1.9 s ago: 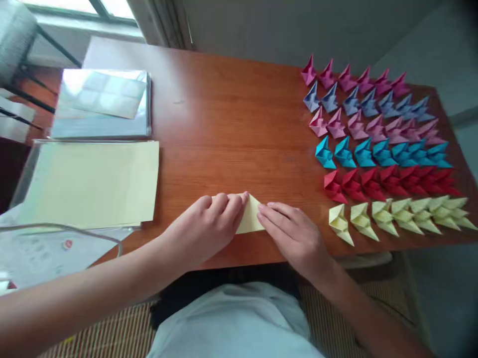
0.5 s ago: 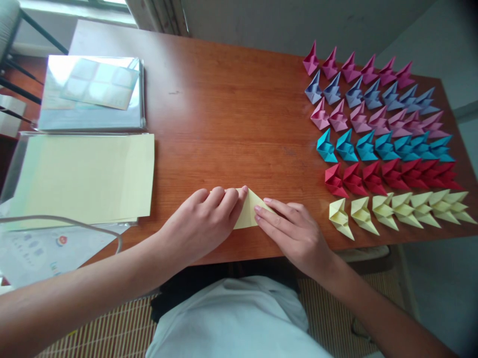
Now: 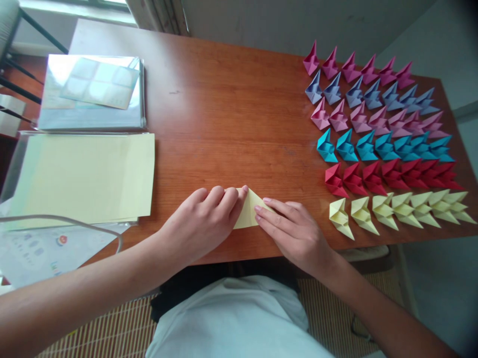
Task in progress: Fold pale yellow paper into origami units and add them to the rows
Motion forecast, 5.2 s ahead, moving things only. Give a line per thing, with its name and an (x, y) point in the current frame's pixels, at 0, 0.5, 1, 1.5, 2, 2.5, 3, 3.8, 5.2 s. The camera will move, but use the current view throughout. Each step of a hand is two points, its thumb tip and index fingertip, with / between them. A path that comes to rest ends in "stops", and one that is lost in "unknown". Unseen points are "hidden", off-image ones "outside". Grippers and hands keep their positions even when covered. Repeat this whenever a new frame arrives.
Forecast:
pale yellow folded paper: (247, 209) (244, 205) (244, 205) (246, 207) (247, 207) (246, 207) (246, 207) (247, 207) (265, 220)
left hand: (227, 206)/(247, 190) (231, 219)/(245, 206) (227, 222)/(250, 209) (236, 228)/(247, 211) (236, 227)/(248, 210) (236, 228)/(247, 213) (231, 225)/(249, 213) (227, 224)/(248, 212) (250, 220)/(254, 214)
right hand: (268, 228)/(254, 223) (268, 227)/(252, 220) (269, 227)/(253, 221) (254, 187)/(257, 192) (250, 187)/(263, 191) (272, 200)/(288, 204) (265, 199)/(284, 202) (298, 213)/(292, 209) (219, 304)/(224, 277)

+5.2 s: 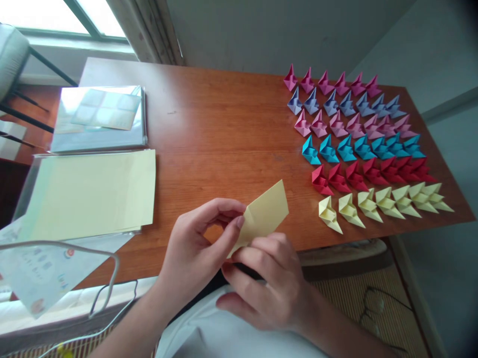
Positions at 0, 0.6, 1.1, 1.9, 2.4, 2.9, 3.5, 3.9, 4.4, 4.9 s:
pale yellow folded paper: (258, 219) (250, 219) (245, 213) stops
left hand: (243, 220)/(247, 214) (237, 213)/(241, 204) (228, 216)/(237, 200) (229, 219)/(238, 197) (230, 218)/(239, 197) (230, 217)/(239, 198) (228, 217)/(239, 199) (229, 216)/(239, 198) (224, 217)/(238, 197) (233, 229)/(244, 216)
right hand: (220, 299)/(223, 274) (274, 201)/(274, 184) (271, 199)/(269, 184) (270, 199)/(267, 185) (269, 201)/(270, 182) (267, 220)/(253, 210) (266, 227)/(250, 223) (264, 227)/(250, 222) (264, 228)/(250, 221) (263, 227)/(250, 218)

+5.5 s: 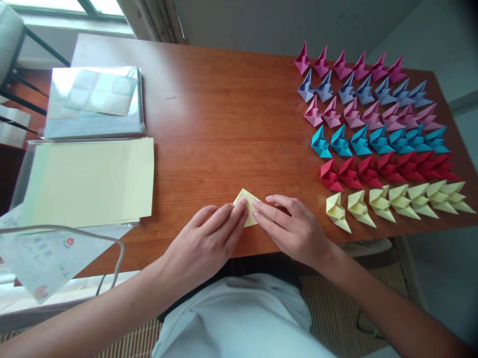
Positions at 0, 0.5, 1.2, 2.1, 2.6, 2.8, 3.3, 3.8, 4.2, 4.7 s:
left hand: (231, 229)/(246, 212) (231, 225)/(245, 207) (232, 222)/(244, 206) (232, 229)/(247, 217) (233, 236)/(249, 225) (234, 236)/(247, 224) (233, 234)/(248, 221) (234, 233)/(250, 218) (233, 233)/(249, 217) (233, 233)/(250, 213)
right hand: (266, 222)/(252, 213) (266, 222)/(253, 213) (265, 224)/(252, 217) (266, 224)/(251, 216) (265, 224)/(250, 217) (265, 224)/(251, 216) (265, 224)/(252, 215) (263, 218)/(251, 213) (247, 187)/(257, 192) (259, 197)/(277, 199)

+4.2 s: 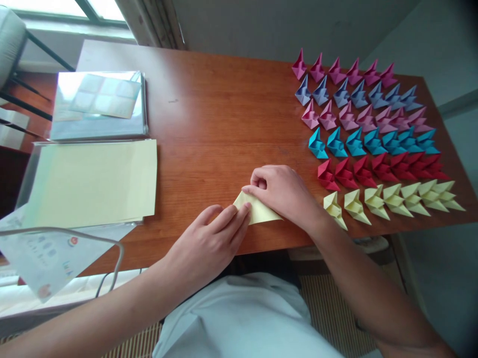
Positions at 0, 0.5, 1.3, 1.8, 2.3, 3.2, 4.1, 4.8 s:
pale yellow folded paper: (250, 208) (252, 207) (251, 207) (255, 209) (259, 197) (263, 202) (261, 201) (261, 196)
left hand: (234, 231)/(249, 216) (234, 231)/(250, 212) (237, 233)/(252, 218) (254, 220)/(260, 189) (263, 213)/(262, 178) (272, 213)/(272, 182) (269, 216)/(266, 182) (263, 209)/(259, 179)
right hand: (247, 187)/(256, 191) (258, 196)/(276, 198) (270, 209)/(280, 212) (281, 199)/(278, 205) (272, 188)/(274, 164) (262, 195)/(263, 180) (258, 207)/(260, 178) (276, 199)/(259, 178)

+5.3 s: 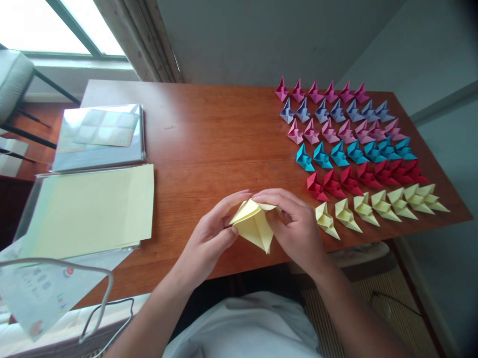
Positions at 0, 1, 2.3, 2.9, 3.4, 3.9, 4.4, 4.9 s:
pale yellow folded paper: (254, 223) (252, 231) (249, 224) (239, 210) (239, 207) (235, 206) (239, 211) (253, 222)
left hand: (246, 226)/(251, 196) (263, 232)/(257, 224) (252, 218)/(245, 229) (240, 205)/(238, 209) (240, 201)/(238, 205) (236, 198)/(237, 199) (240, 206)/(239, 206) (258, 222)/(249, 228)
right hand: (267, 208)/(252, 205) (272, 208)/(262, 203) (253, 222)/(253, 214) (256, 214)/(255, 211) (255, 216)/(253, 234) (253, 220)/(248, 225) (270, 204)/(261, 206) (255, 214)/(254, 212)

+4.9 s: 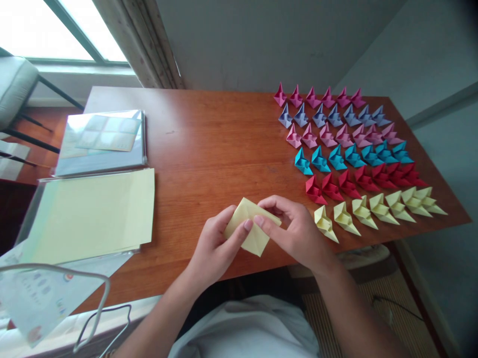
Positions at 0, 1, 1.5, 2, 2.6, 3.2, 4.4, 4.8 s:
pale yellow folded paper: (252, 226) (256, 234) (257, 237) (256, 234) (253, 230) (253, 226) (245, 213) (246, 213)
left hand: (257, 226)/(248, 232) (258, 227)/(249, 240) (258, 225)/(250, 236) (257, 223)/(248, 238) (253, 219)/(245, 237) (250, 215)/(243, 234) (226, 215)/(234, 200) (229, 222)/(243, 210)
right hand: (254, 217)/(253, 216) (257, 208)/(259, 222) (254, 209)/(254, 215) (259, 200)/(260, 218) (258, 209)/(263, 222) (262, 210)/(264, 221) (255, 204)/(253, 207) (264, 198)/(261, 200)

